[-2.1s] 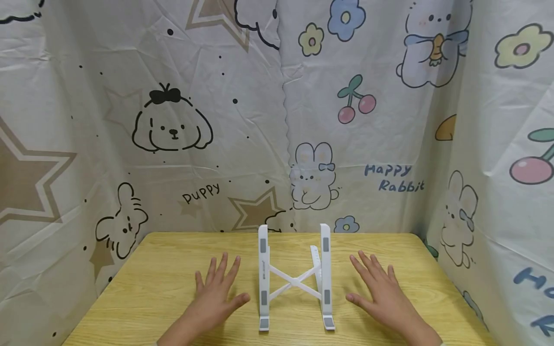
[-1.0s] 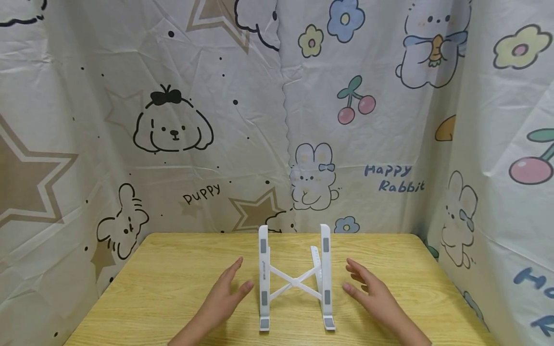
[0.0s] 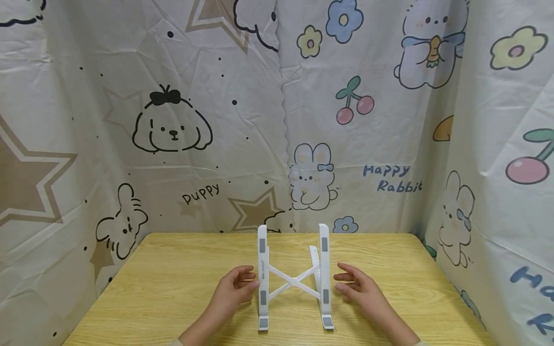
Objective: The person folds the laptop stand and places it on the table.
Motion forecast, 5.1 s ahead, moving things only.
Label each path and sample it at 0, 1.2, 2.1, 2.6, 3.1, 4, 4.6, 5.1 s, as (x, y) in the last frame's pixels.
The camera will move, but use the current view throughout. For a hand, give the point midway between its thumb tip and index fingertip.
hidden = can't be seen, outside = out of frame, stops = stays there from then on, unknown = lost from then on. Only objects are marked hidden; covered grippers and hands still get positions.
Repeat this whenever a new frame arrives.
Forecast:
left hand: (257, 271) (263, 279) (263, 280) (263, 280) (263, 280) (267, 278) stops
right hand: (335, 270) (325, 279) (325, 279) (325, 279) (325, 278) (322, 278) stops

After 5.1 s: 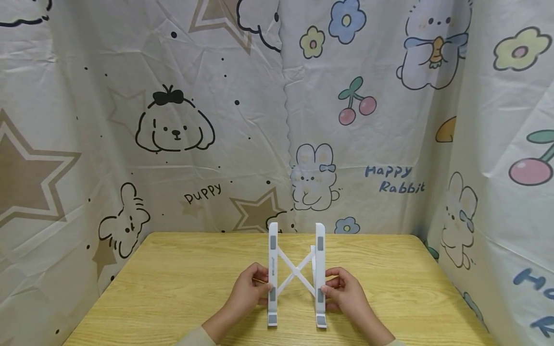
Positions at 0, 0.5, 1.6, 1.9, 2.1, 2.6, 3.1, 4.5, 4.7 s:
left hand: (272, 277) (273, 277) (279, 275) (280, 275) (281, 275) (283, 275) (285, 275) (291, 275) (291, 275)
right hand: (320, 277) (319, 277) (313, 277) (312, 277) (311, 276) (309, 276) (308, 276) (303, 276) (303, 275)

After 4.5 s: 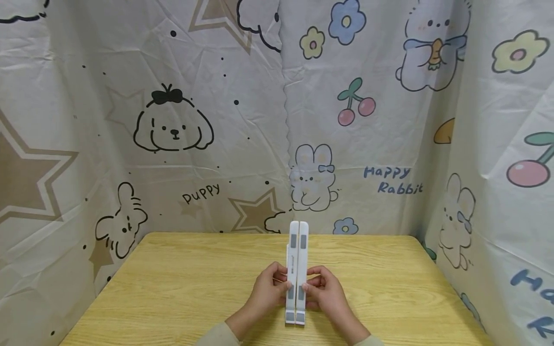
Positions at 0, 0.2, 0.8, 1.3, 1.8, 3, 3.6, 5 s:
white folding laptop stand: (297, 273) (297, 273) (297, 274) (297, 274) (297, 274) (307, 275) (310, 276) (320, 286)
left hand: (290, 276) (290, 276) (289, 281) (291, 298) (291, 305) (293, 306) stops
right hand: (302, 276) (302, 276) (302, 278) (309, 238) (302, 225) (317, 229) (321, 232) (339, 246)

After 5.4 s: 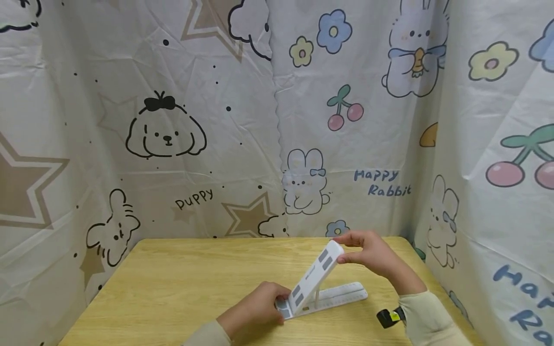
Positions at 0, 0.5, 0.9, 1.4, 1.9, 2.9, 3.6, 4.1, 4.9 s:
left hand: (289, 306) (287, 302) (290, 299) (320, 263) (342, 252) (341, 254) (338, 253) (336, 252) (332, 252)
right hand: (333, 250) (334, 254) (335, 256) (345, 271) (356, 296) (360, 306) (359, 308) (356, 315) (350, 315)

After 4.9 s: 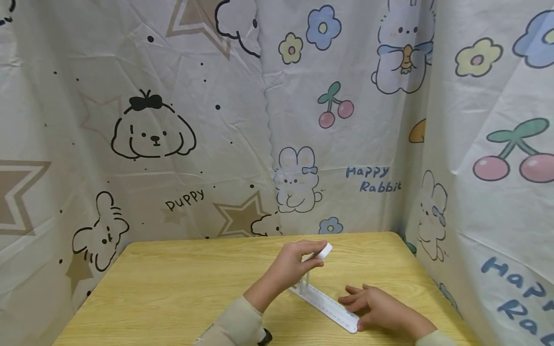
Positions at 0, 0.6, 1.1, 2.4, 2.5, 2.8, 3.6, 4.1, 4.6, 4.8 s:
white folding laptop stand: (310, 291) (309, 292) (307, 291) (297, 292) (296, 291) (293, 291) (285, 289) stops
left hand: (324, 250) (321, 252) (318, 253) (299, 251) (298, 251) (294, 250) (285, 247) (282, 247) (278, 247) (277, 247)
right hand: (344, 312) (340, 315) (338, 318) (315, 322) (314, 323) (310, 324) (294, 327) stops

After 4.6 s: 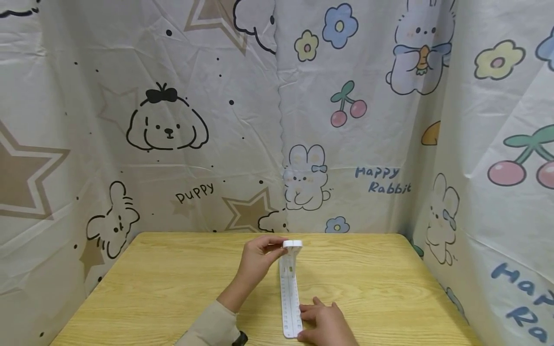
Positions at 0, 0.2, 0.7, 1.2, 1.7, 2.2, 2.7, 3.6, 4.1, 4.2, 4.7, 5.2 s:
left hand: (286, 243) (286, 243) (283, 245) (274, 256) (280, 265) (282, 273) (282, 274) (283, 264) (284, 260) (283, 260) (284, 249) (285, 252)
right hand: (296, 322) (296, 321) (297, 310) (304, 283) (299, 269) (293, 271) (293, 273) (291, 263) (291, 257) stops

